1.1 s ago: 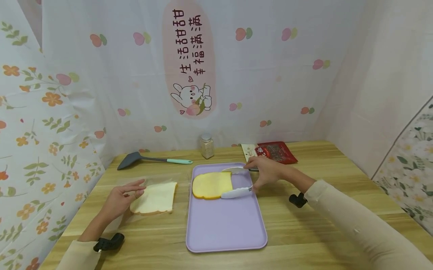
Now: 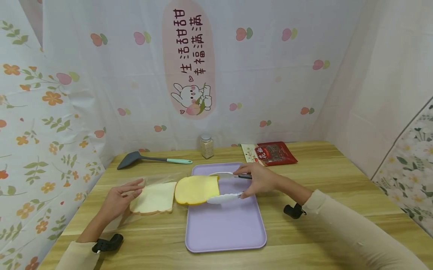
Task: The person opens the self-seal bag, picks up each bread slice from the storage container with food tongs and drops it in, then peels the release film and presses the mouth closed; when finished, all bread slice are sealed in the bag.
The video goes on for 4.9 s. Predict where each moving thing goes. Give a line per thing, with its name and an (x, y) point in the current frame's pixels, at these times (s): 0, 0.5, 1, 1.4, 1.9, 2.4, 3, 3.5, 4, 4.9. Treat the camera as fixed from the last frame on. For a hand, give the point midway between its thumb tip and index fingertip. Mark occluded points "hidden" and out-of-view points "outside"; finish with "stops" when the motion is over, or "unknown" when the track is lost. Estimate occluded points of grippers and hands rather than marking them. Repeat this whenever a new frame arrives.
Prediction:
white-tipped metal food tongs: (244, 187) (233, 187) (223, 188) (216, 188) (209, 189) (202, 190) (196, 190) (194, 191) (194, 191) (194, 196)
yellow bread slice: (197, 190) (186, 192) (177, 193) (171, 195) (165, 195) (158, 195) (153, 196) stops
right hand: (238, 187) (227, 188) (217, 190) (211, 190) (204, 190) (197, 193) (191, 196) (191, 197) (189, 196) (189, 202)

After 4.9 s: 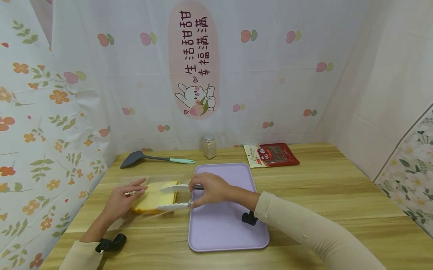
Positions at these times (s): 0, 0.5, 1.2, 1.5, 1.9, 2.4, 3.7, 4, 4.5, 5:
white-tipped metal food tongs: (197, 196) (197, 194) (200, 193) (203, 194) (205, 195) (210, 195) (250, 194) (263, 193) (280, 193) (286, 192)
right hand: (193, 201) (194, 198) (196, 198) (198, 198) (201, 199) (206, 199) (244, 193) (257, 189) (275, 189) (279, 187)

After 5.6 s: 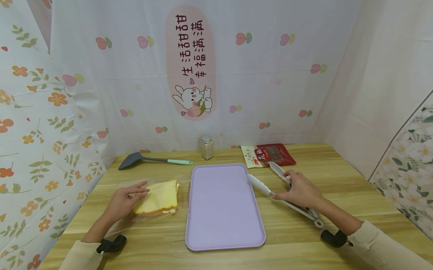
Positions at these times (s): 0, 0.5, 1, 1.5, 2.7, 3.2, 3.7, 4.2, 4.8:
left hand: (150, 193) (150, 193) (149, 193) (149, 188) (160, 174) (166, 174) (171, 179) (178, 180) (180, 179)
right hand: (281, 186) (282, 188) (285, 188) (285, 187) (243, 184) (212, 198) (182, 215) (173, 223) (179, 216)

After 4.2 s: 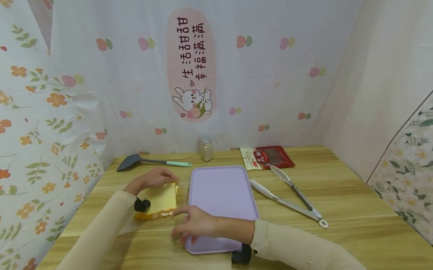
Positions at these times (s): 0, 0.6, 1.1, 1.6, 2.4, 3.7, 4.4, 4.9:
left hand: (177, 182) (180, 181) (179, 180) (178, 184) (185, 182) stops
right hand: (173, 225) (178, 219) (172, 229) (169, 242) (186, 222) (188, 184) stops

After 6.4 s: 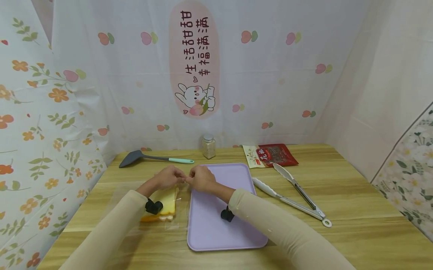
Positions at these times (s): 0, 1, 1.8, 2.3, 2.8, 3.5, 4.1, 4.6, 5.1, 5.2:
thin clear release film strip: hidden (189, 180) (190, 187) (193, 194) (195, 201) (199, 218) (203, 230) (208, 234) (231, 248) (237, 253)
right hand: (190, 182) (196, 180) (197, 189) (200, 196) (205, 205) (214, 225) (224, 237) (235, 241) (249, 244) (256, 242)

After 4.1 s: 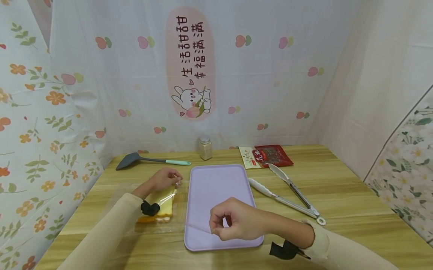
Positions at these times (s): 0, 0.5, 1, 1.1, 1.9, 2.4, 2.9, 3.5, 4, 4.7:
thin clear release film strip: (199, 229) (204, 231) (226, 245) (232, 249) (284, 230) (266, 223) (264, 223) hidden hidden hidden
right hand: (219, 235) (230, 238) (243, 241) (251, 239) (293, 208) (273, 200) (264, 195) (231, 209) (192, 226) (172, 235)

